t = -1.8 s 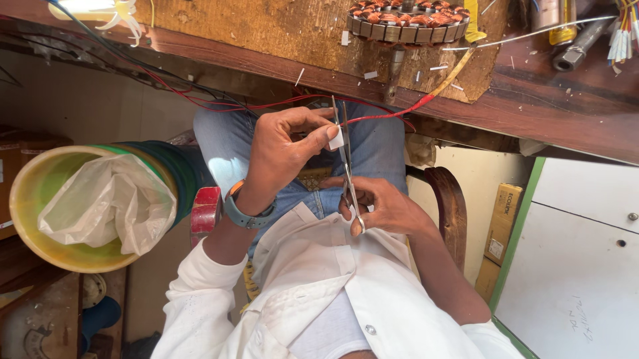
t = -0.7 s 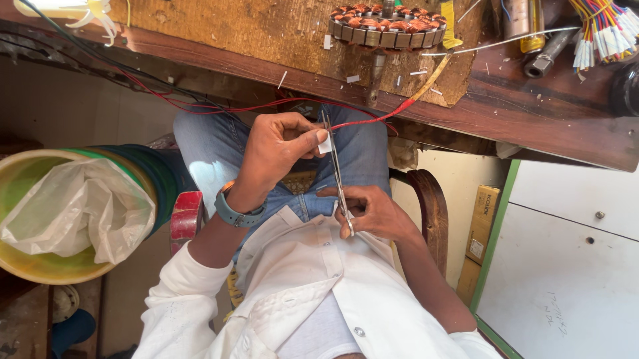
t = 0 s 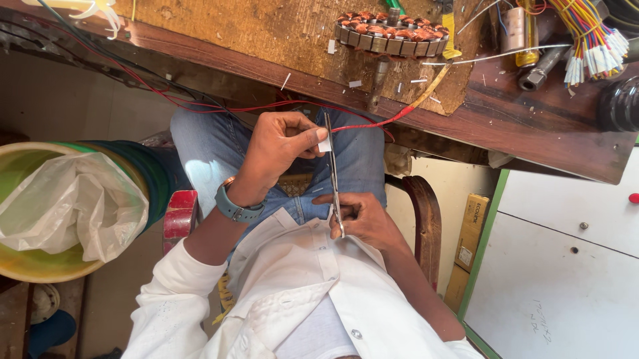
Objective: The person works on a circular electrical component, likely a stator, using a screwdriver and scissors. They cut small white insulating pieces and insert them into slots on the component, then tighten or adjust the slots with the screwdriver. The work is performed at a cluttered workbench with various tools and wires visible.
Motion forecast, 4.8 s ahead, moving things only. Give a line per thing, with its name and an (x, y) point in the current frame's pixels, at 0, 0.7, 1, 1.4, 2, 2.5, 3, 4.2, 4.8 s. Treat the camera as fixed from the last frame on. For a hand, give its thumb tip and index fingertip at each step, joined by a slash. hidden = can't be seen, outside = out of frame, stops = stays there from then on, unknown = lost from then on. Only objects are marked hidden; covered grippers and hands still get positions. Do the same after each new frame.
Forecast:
metal scissors: (333, 175) (436, 129) (414, 177) (423, 159) (405, 175) (379, 150) (312, 172) (313, 173) (330, 156)
small white insulating paper piece: (324, 144) (338, 157) (350, 167) (361, 169) (361, 168) (328, 153) (295, 135) (291, 126) (266, 104)
left hand: (323, 132)/(322, 136) (329, 160)/(322, 98) (353, 161)/(350, 150) (359, 165)/(362, 162) (356, 171)/(363, 161) (321, 148)/(325, 138) (290, 124)/(293, 122) (288, 116)/(292, 118) (261, 110)/(253, 95)
right hand: (331, 237)/(318, 206) (357, 173)/(360, 139) (351, 171)/(359, 161) (359, 177)/(365, 165) (355, 168)/(367, 165) (336, 195)/(338, 175) (314, 244)/(298, 205) (319, 234)/(317, 223) (306, 236)/(299, 183)

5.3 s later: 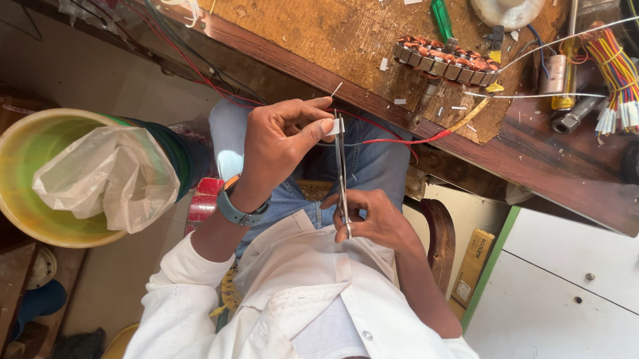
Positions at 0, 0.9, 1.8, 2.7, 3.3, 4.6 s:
metal scissors: (341, 175) (344, 180) (520, 175) (533, 134) stops
small white insulating paper piece: (335, 127) (338, 136) (343, 120) (417, 168) (403, 173) (403, 160)
left hand: (327, 123)/(331, 119) (331, 132)/(334, 130) (336, 119)/(339, 118) (410, 170)/(407, 169) (394, 170)/(390, 172) (394, 161)/(394, 157)
right hand: (332, 242)/(327, 209) (333, 249)/(331, 222) (473, 225)/(484, 190) (420, 181)/(425, 165) (413, 184)/(423, 174) (407, 169)/(413, 158)

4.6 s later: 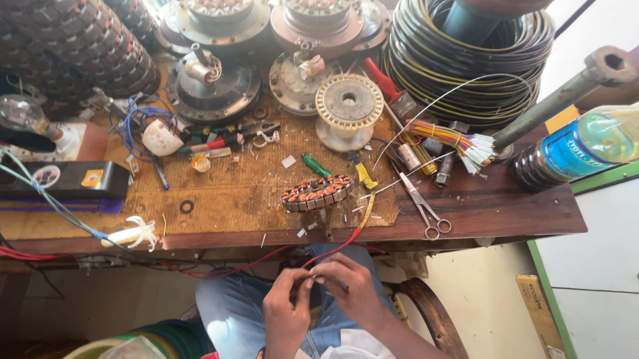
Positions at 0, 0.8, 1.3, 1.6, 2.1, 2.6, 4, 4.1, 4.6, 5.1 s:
small white insulating paper piece: (313, 275) (315, 287) (311, 288) (312, 288) (314, 287) (328, 306) (330, 187) (329, 189) (325, 193) (315, 189)
left hand: (307, 279)/(305, 276) (310, 288)/(312, 283) (306, 289)/(306, 289) (311, 287)/(310, 286) (309, 290)/(307, 285) (327, 311)/(324, 305) (321, 206)/(313, 180) (322, 205)/(312, 180) (319, 202)/(317, 174) (316, 199)/(317, 175)
right hand: (319, 280)/(317, 271) (321, 295)/(321, 286) (315, 292)/(314, 284) (320, 284)/(319, 281) (319, 286)/(319, 279) (333, 304)/(336, 305) (337, 186)/(336, 183) (337, 187)/(336, 184) (330, 190)/(331, 187) (326, 188)/(321, 184)

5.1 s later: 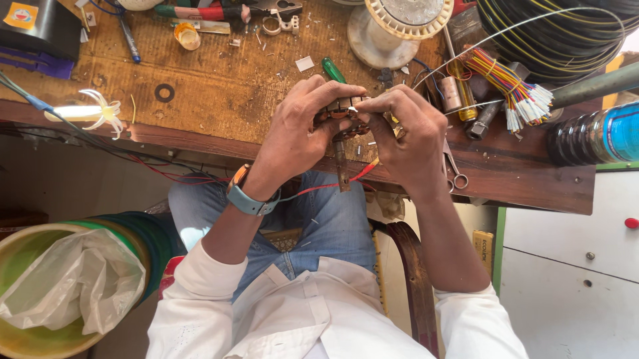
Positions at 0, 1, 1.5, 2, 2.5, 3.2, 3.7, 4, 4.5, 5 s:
small white insulating paper piece: (352, 109) (348, 117) (346, 121) (347, 124) (345, 121) (348, 116) (342, 119) (336, 142) (327, 158) (333, 155)
copper-wound round stator: (339, 113) (337, 117) (331, 116) (335, 120) (337, 115) (348, 110) (344, 115) (336, 129) (327, 145) (331, 142)
left hand: (347, 122)/(360, 89) (343, 127)/(353, 97) (343, 123)/(345, 96) (343, 135)/(346, 102) (341, 129)/(345, 99) (348, 126)/(334, 110) (339, 132)/(334, 109) (333, 150)/(336, 112) (328, 156)/(311, 126) (333, 153)/(319, 127)
right hand: (367, 111)/(365, 104) (363, 120)/(359, 115) (355, 122)/(355, 110) (362, 126)/(359, 118) (360, 131)/(353, 118) (366, 129)/(352, 112) (358, 134)/(342, 117) (333, 149)/(347, 105) (329, 161)/(337, 129) (333, 157)/(341, 130)

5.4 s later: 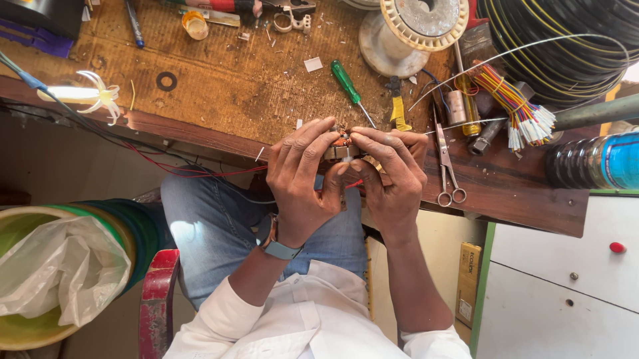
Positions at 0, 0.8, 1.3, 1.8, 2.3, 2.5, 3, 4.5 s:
copper-wound round stator: (342, 148) (345, 154) (348, 153) (311, 111) (309, 113) (309, 113) (314, 110) (324, 111)
green-handled screwdriver: (351, 91) (351, 91) (351, 91) (341, 85) (400, 109) (399, 108) (380, 104) (373, 112)
left hand: (346, 157)/(334, 132) (360, 180)/(346, 158) (347, 175)/(346, 144) (297, 132)/(296, 115) (311, 141)/(305, 105) (313, 139)/(310, 107) (317, 141)/(322, 101) (332, 139)/(338, 100)
right hand: (345, 161)/(356, 136) (357, 178)/(364, 152) (360, 169)/(370, 142) (352, 105)/(350, 73) (389, 113)/(411, 86) (387, 111)/(415, 86) (345, 106)/(366, 94) (336, 106)/(353, 93)

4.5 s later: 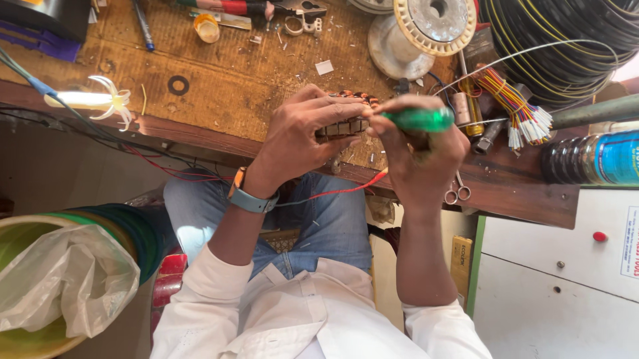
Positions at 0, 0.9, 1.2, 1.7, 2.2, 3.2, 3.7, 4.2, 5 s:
green-handled screwdriver: (407, 119) (429, 158) (419, 160) (418, 174) (345, 87) stops
small white insulating paper piece: hidden hidden hidden hidden hidden (228, 8) (223, 18) (217, 29) (342, 205)
left hand: (358, 144)/(367, 106) (355, 143)/(370, 109) (356, 137)/(376, 106) (363, 147)/(374, 107) (351, 144)/(357, 105) (235, 20)/(229, 18) outside (216, 13)/outside (334, 213)/(334, 198)
right hand: (373, 114)/(389, 101) (414, 153)/(422, 139) (397, 149)/(406, 139) (401, 166)/(409, 150) (397, 119)/(403, 84) (398, 143)/(400, 119) (495, 169)/(488, 165) (496, 192)/(483, 192) (348, 200)/(348, 194)

